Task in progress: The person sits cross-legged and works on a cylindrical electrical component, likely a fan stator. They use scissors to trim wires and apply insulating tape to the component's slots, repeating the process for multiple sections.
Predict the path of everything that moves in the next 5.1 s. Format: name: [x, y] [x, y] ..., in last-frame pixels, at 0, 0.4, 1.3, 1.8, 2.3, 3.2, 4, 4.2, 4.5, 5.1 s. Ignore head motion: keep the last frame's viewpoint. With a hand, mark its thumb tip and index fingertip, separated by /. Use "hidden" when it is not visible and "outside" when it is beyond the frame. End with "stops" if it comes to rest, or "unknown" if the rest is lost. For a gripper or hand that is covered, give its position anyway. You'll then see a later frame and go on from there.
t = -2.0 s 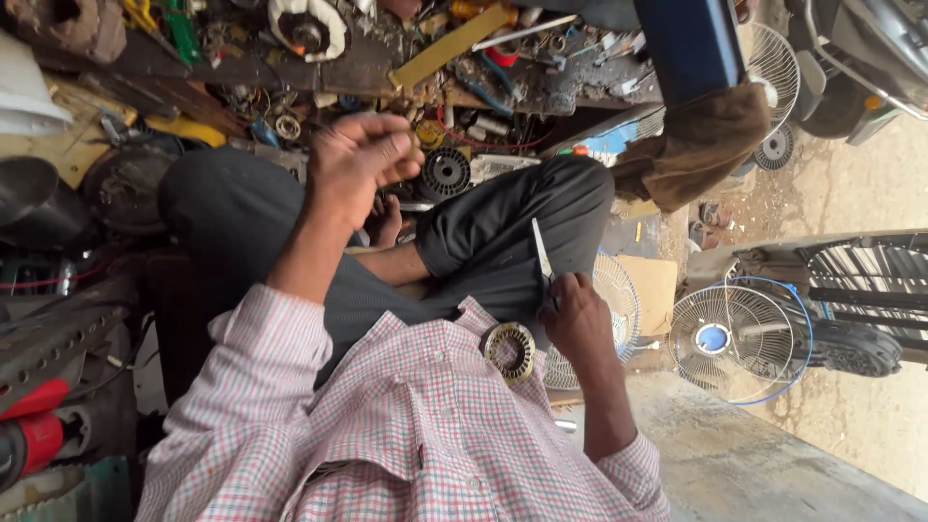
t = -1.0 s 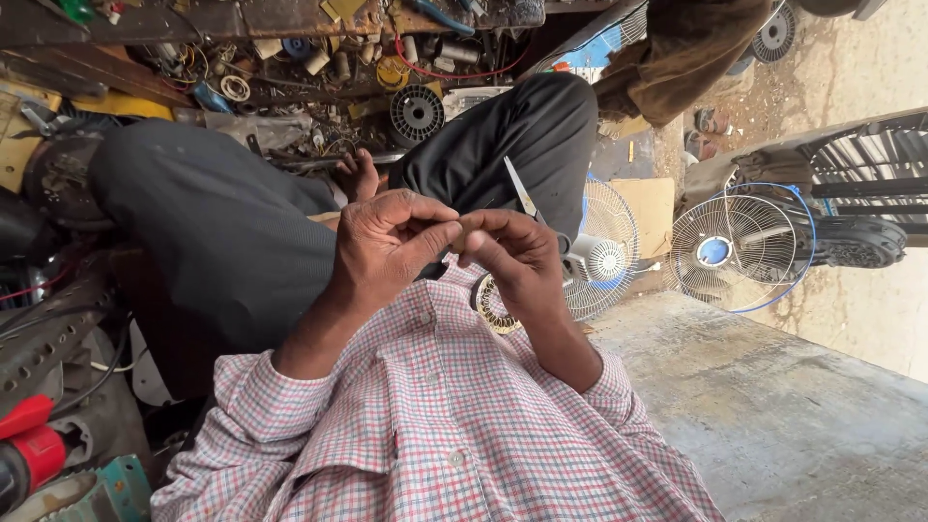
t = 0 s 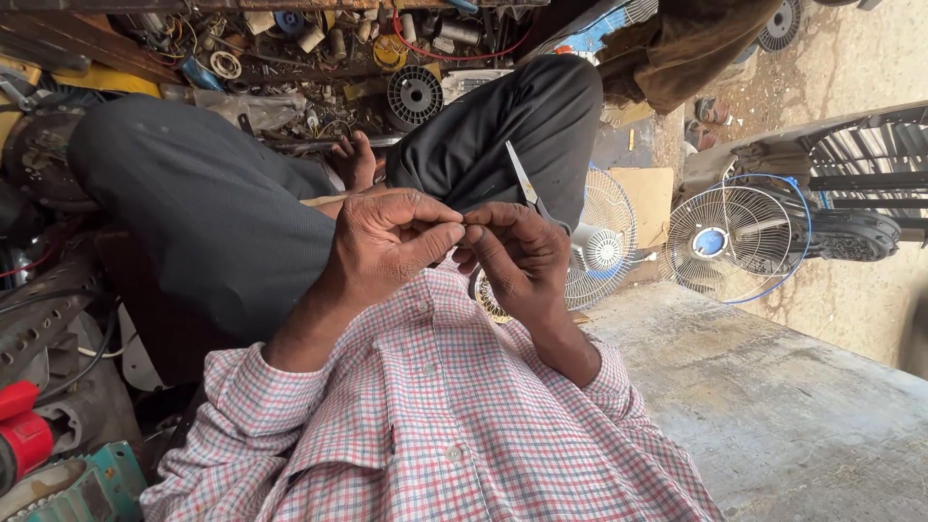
left hand: [458, 231]/[455, 220] [459, 237]/[457, 227] [457, 220]/[454, 220] [446, 220]/[446, 209] [450, 231]/[446, 226] [450, 236]/[448, 229] [439, 213]/[449, 217] [444, 221]/[451, 225] [554, 507]/[541, 459] outside
right hand: [477, 232]/[471, 221] [479, 234]/[471, 226] [471, 232]/[462, 225] [468, 232]/[462, 224] [467, 236]/[462, 227] [467, 235]/[462, 229] [467, 227]/[464, 216] [467, 236]/[472, 231] [592, 430]/[594, 427] outside

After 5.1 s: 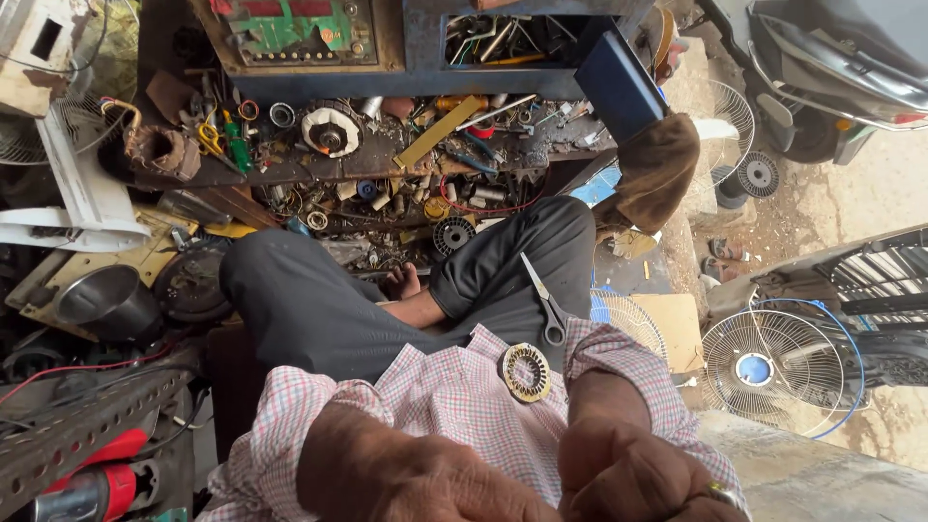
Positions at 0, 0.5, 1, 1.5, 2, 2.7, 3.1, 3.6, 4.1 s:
ring-shaped metal fan stator: [525, 373] [525, 373] [525, 373] [525, 373] [525, 373] [525, 373] [525, 373] [524, 368] [552, 322]
small yellowish insulation paper piece: hidden hidden [525, 364] [467, 287] [472, 292] [466, 297] [479, 302] [473, 311] hidden
left hand: [571, 501]/[562, 472] [567, 488]/[560, 467] [505, 395]/[494, 380] [453, 294]/[453, 295] [452, 315]/[460, 303] [468, 317]/[468, 292] [475, 314]/[476, 301] [472, 312]/[471, 305] [478, 319]/[478, 308]
right hand: outside outside [532, 380]/[530, 367] [477, 297]/[475, 283] [487, 290]/[489, 287] [480, 304]/[476, 297] [488, 305]/[483, 303] [530, 396]/[507, 336] [541, 365]/[544, 288]

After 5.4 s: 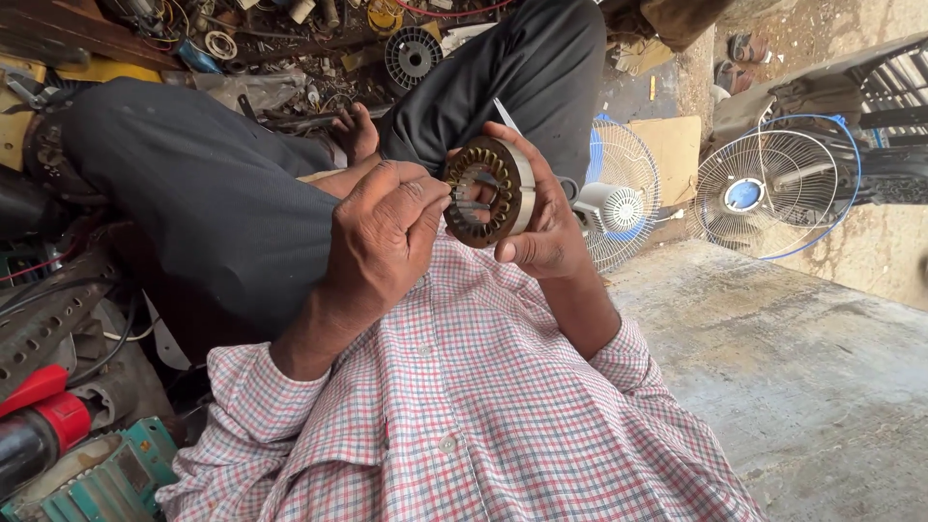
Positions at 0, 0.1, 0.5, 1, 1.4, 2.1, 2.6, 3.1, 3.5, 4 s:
ring-shaped metal fan stator: [489, 193] [488, 194] [482, 197] [485, 197] [481, 198] [477, 193] [442, 173] [441, 174] [473, 192] [490, 195]
left hand: [447, 197]/[443, 181] [442, 203]/[445, 184] [439, 202]/[447, 185] [431, 201]/[428, 187] [435, 205]/[430, 185] [440, 198]/[434, 187] [438, 219]/[423, 177] [431, 232]/[425, 188] [449, 241]/[434, 194] [441, 199]/[425, 190]
right hand: [502, 249]/[491, 125] [496, 248]/[490, 126] [486, 261]/[487, 127] [504, 251]/[487, 125] [502, 253]/[481, 127] [495, 254]/[482, 122] [460, 207]/[478, 112] [468, 193]/[485, 117] [477, 192]/[486, 117] [476, 191]/[480, 124]

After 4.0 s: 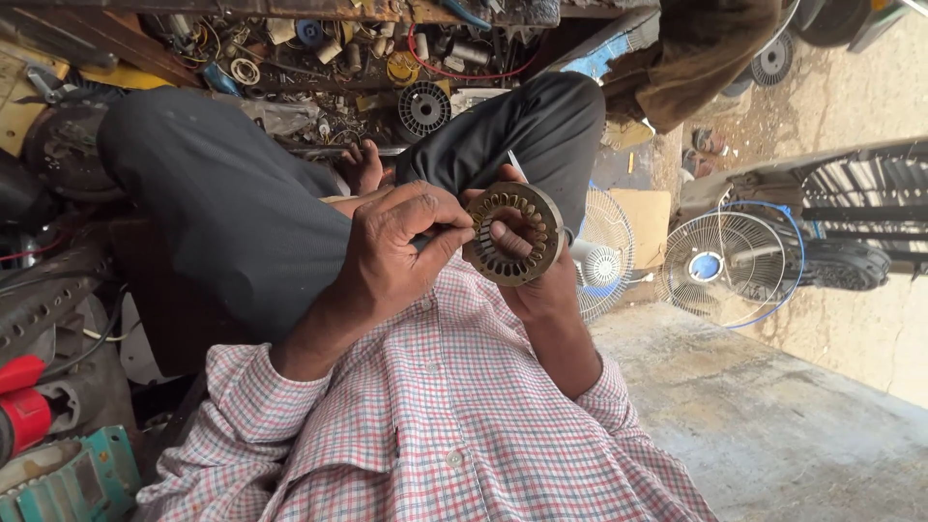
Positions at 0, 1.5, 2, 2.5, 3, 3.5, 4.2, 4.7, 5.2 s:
ring-shaped metal fan stator: [512, 233] [492, 229] [471, 229] [518, 239] [518, 248] [523, 234] [505, 229] [510, 259] [500, 251]
left hand: [471, 231]/[459, 221] [491, 284]/[486, 224] [479, 295]/[486, 252] [469, 251]/[471, 234] [479, 248]/[473, 239] [475, 289]/[483, 236] [515, 275]/[534, 216] [503, 303]/[530, 241] [491, 235]/[500, 225]
right hand: [497, 229]/[504, 173] [492, 224]/[511, 168] [510, 230]/[509, 181] [507, 236]/[506, 187] [503, 236]/[505, 185] [508, 230]/[511, 183] [504, 217]/[502, 194] [580, 187]/[578, 174] [504, 202]/[489, 198]

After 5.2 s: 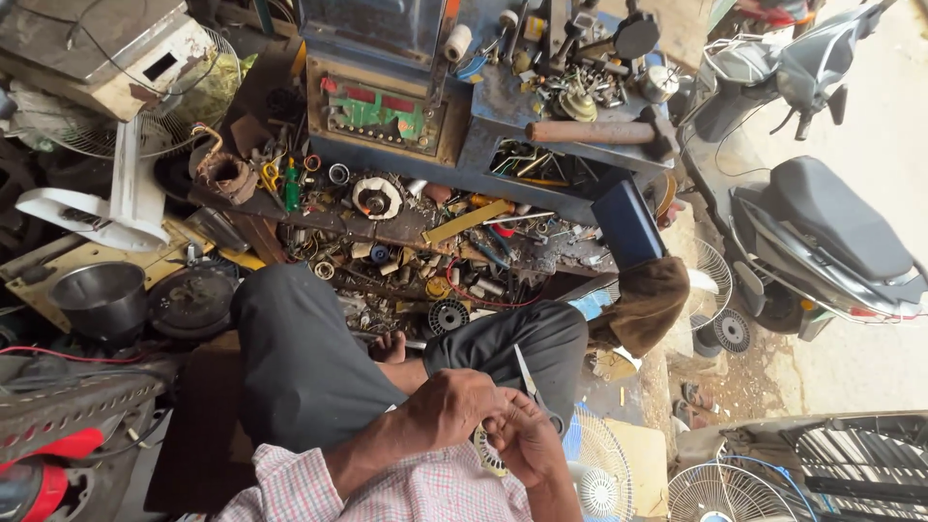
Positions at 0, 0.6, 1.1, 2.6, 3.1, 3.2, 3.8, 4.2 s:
grey-handled scissors: [531, 389] [529, 388] [516, 396] [527, 369] [485, 399] [484, 397] stops
small yellowish insulation paper piece: hidden hidden hidden [477, 411] [478, 381] stops
left hand: [496, 408]/[504, 401] [477, 476]/[490, 472] [474, 394]/[480, 383] [473, 400]/[473, 386] [473, 371]/[460, 335] stops
right hand: [508, 393]/[496, 388] [530, 422]/[541, 387] [500, 443]/[505, 396] [478, 438]/[491, 401] [477, 500]/[463, 434] [471, 497]/[462, 431] [458, 493]/[460, 429] [454, 486]/[461, 427]

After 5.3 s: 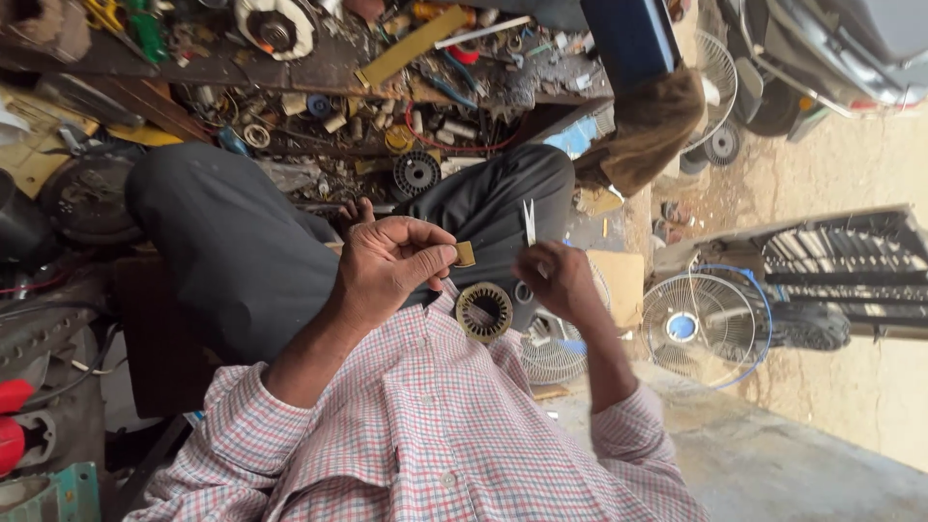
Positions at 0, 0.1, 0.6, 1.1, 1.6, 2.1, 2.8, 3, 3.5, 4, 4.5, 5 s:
small yellowish insulation paper piece: [464, 254] [470, 264] [468, 275] [468, 275] [469, 276] [471, 279] [468, 279] [465, 281] hidden hidden hidden [483, 310]
left hand: [448, 251]/[449, 244] [457, 262]/[456, 256] [462, 283]/[463, 272] [462, 278]/[464, 271] [461, 283]/[462, 274] [465, 278]/[455, 271] [463, 285]/[455, 284] [463, 287]/[453, 283] [527, 512]/[513, 491] outside/[520, 502] outside/[513, 505] [473, 325]/[454, 308]
right hand: [510, 275]/[515, 268] [504, 276]/[501, 265] [479, 283]/[476, 274] [479, 281]/[474, 272] [481, 282]/[476, 275] [478, 283]/[474, 271] [483, 283]/[473, 278] [481, 285]/[471, 280] [587, 485]/[567, 469] outside outside [503, 314]/[496, 309]

